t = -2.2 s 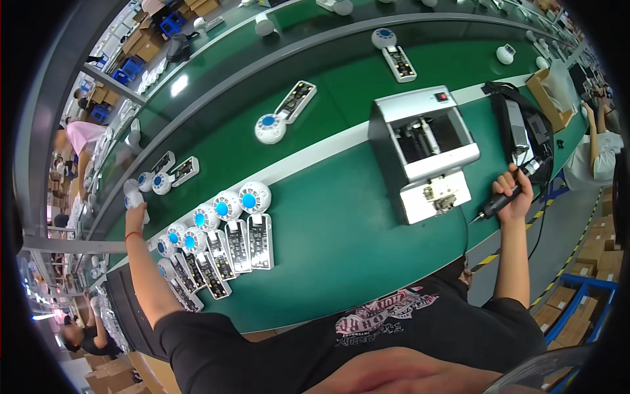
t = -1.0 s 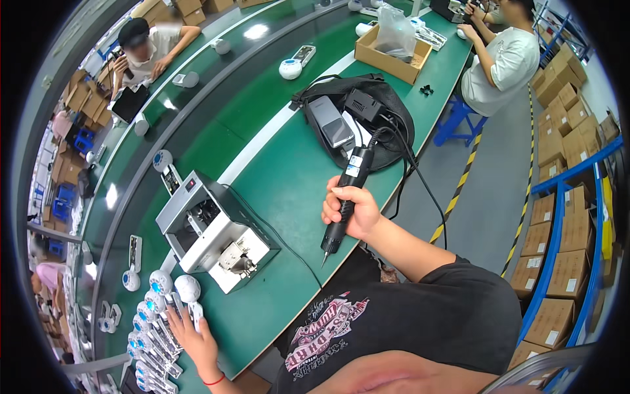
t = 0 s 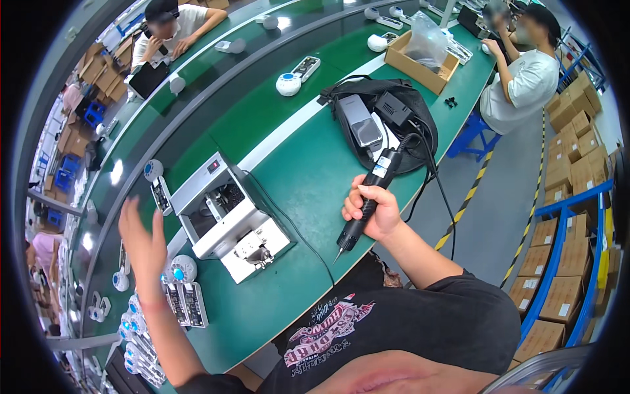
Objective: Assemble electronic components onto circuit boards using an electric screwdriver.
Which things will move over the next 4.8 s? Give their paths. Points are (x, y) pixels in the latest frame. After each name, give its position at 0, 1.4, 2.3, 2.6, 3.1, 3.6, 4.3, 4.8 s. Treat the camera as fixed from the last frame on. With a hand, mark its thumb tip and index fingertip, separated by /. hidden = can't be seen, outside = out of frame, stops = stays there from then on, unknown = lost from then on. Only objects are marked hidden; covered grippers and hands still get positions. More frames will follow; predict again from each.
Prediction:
white handheld fan with exposed circuit board: (190, 290) (190, 290) (180, 277) (179, 286) (179, 298) stops
white handheld fan with exposed circuit board: (157, 185) (218, 275) (196, 262) (193, 270) (196, 279) stops
left hand: (159, 216)/(139, 201) (212, 258)/(181, 250) (215, 284)/(192, 263) (210, 291)/(188, 274) (152, 352)/(142, 356) (158, 343)/(137, 338) (139, 276)/(129, 267) (156, 307)/(147, 310)
right hand: (360, 189)/(353, 184) (369, 178)/(357, 176) (373, 175)/(363, 175) (372, 173)/(361, 174) unknown

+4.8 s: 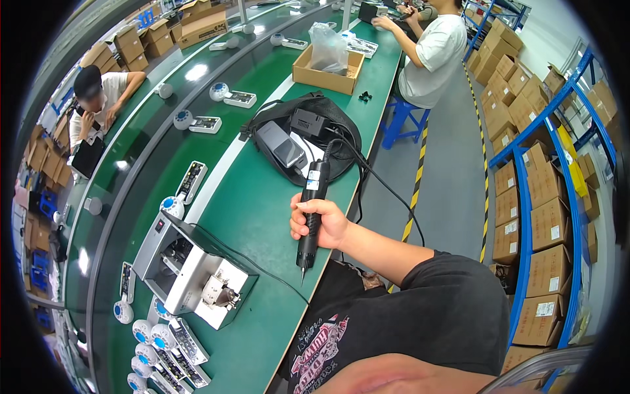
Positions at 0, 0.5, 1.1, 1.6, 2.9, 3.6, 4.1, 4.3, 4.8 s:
white handheld fan with exposed circuit board: (195, 123) (195, 123) (195, 123) (195, 123) (195, 123) (195, 123) (195, 123) (195, 123) (98, 300)
left hand: (157, 376)/(150, 381) (167, 378)/(150, 375) (172, 358)/(159, 355) (168, 366)/(147, 365) (196, 366)/(169, 351) (170, 342)/(155, 332) (99, 340)/(99, 340) (101, 374)/(103, 375) (119, 283)/(112, 278)

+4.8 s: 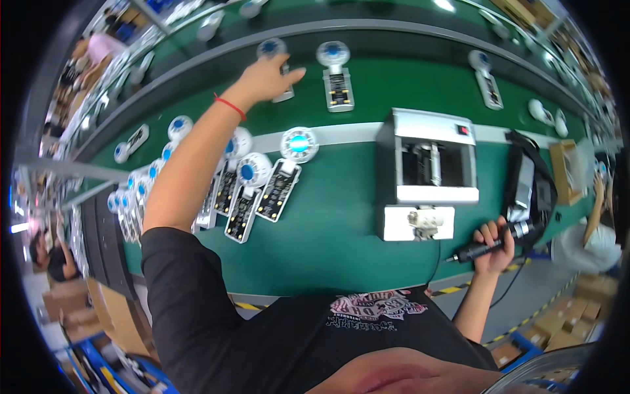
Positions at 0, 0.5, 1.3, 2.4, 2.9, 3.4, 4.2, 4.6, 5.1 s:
white handheld fan with exposed circuit board: (277, 67) (407, 83) (278, 72) (92, 257) (130, 275) (136, 271) (141, 263) stops
white handheld fan with exposed circuit board: (336, 74) (331, 61) (261, 74) (112, 198) (140, 247) stops
white handheld fan with exposed circuit board: (485, 79) (485, 79) (485, 79) (485, 79) (485, 79) (485, 79) (485, 79) (283, 68) (278, 157)
left hand: (291, 75)/(282, 63) (314, 71)/(288, 89) (244, 74)/(234, 80) (137, 212)/(116, 211) (145, 241)/(141, 257) (159, 233)/(145, 247) (171, 207)/(156, 205) (280, 56)/(260, 40) (283, 135)/(261, 95)
right hand: (507, 231)/(502, 222) (492, 230)/(491, 220) (497, 234)/(498, 225) (507, 223)/(501, 217) unknown

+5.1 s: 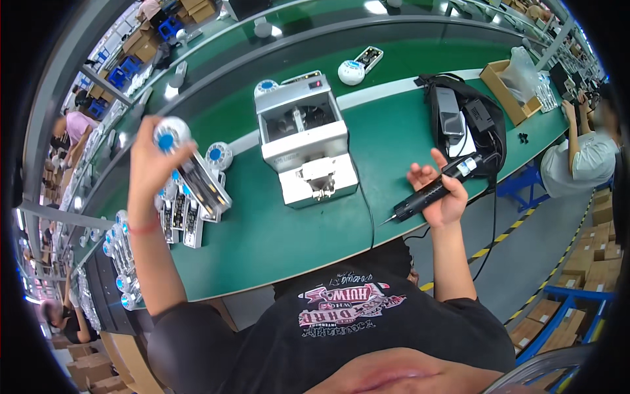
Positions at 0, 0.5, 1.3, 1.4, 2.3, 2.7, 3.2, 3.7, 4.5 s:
black electric screwdriver: (436, 189) (407, 194) (316, 227) (318, 227) (314, 212) (320, 237) (310, 250) (326, 213) (270, 228)
white handheld fan with exposed circuit board: (192, 167) (313, 221) (335, 225) (335, 226) (320, 229) (324, 224) (318, 228) (314, 231) (331, 222)
left hand: (188, 150)/(170, 128) (275, 224)/(260, 201) (270, 243)/(262, 217) (270, 242)/(262, 217) (269, 242)/(262, 218) (265, 243)/(261, 217) (264, 243)/(261, 218) (269, 243)/(261, 220) (273, 241)/(266, 220)
right hand: (445, 168)/(433, 151) (421, 191)/(417, 168) (324, 222)/(298, 184) (329, 225)/(301, 189) (324, 203)/(291, 171) (337, 240)/(298, 198) (324, 254)/(294, 219) (345, 215)/(304, 178) (272, 220)/(245, 185)

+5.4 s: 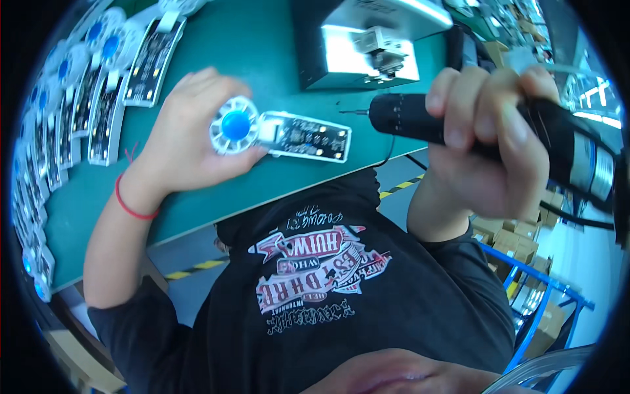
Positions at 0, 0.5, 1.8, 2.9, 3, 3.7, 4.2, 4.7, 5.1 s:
black electric screwdriver: (497, 133) (411, 164) (504, 118) (440, 119) (450, 128) (507, 108) (444, 111) (521, 124) (475, 136)
white handheld fan with exposed circuit board: (159, 47) (159, 47) (159, 47) (171, 60) (212, 93) (284, 119) (290, 118) (282, 120) (288, 117)
white handheld fan with exposed circuit board: (282, 133) (272, 130) (251, 166) outside outside outside outside outside hidden
left hand: (253, 144)/(250, 106) (258, 140)/(250, 104) (215, 177)/(211, 132) (195, 28)/outside (216, 54)/(215, 23) (264, 106)/(254, 66) (271, 105)/(261, 68) (265, 110)/(255, 72) (268, 107)/(258, 65)
right hand: (514, 138)/(533, 69) (410, 160)/(412, 68) (524, 114)/(532, 87) (459, 109)/(454, 88) (474, 118)/(474, 99) (512, 87)/(525, 28) (425, 82)/(422, 4) (534, 105)/(557, 70) (489, 122)/(509, 38)

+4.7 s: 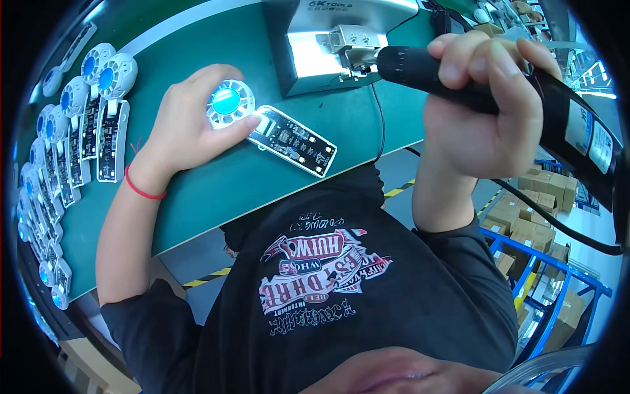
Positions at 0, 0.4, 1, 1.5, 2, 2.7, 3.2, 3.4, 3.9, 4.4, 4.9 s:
black electric screwdriver: (497, 97) (430, 115) (381, 142) (494, 83) (449, 133) (472, 105) (472, 99) (452, 138) (437, 124) (486, 83) (435, 151)
white handheld fan with exposed circuit board: (272, 128) (277, 125) (283, 120) (263, 124) (259, 117) (258, 120) (257, 120) (261, 117) (258, 116) (258, 120) (261, 116)
left hand: (251, 120)/(239, 85) (253, 117)/(241, 79) (259, 109)/(243, 75) (241, 115)/(228, 84) (239, 107)/(224, 76) (235, 111)/(221, 80) (238, 109)/(222, 77) (241, 111)/(225, 77) (235, 110)/(224, 75) (236, 114)/(223, 78) (241, 108)/(232, 72)
right hand: (509, 72)/(527, 26) (447, 98)/outside (372, 127)/(339, 31) (492, 56)/(504, 8) (451, 124)/(450, 65) (484, 82)/(479, 34) (494, 80)/(489, 20) (470, 126)/(472, 64) (430, 115)/(428, 63) (483, 63)/(498, 12) (436, 148)/(437, 85)

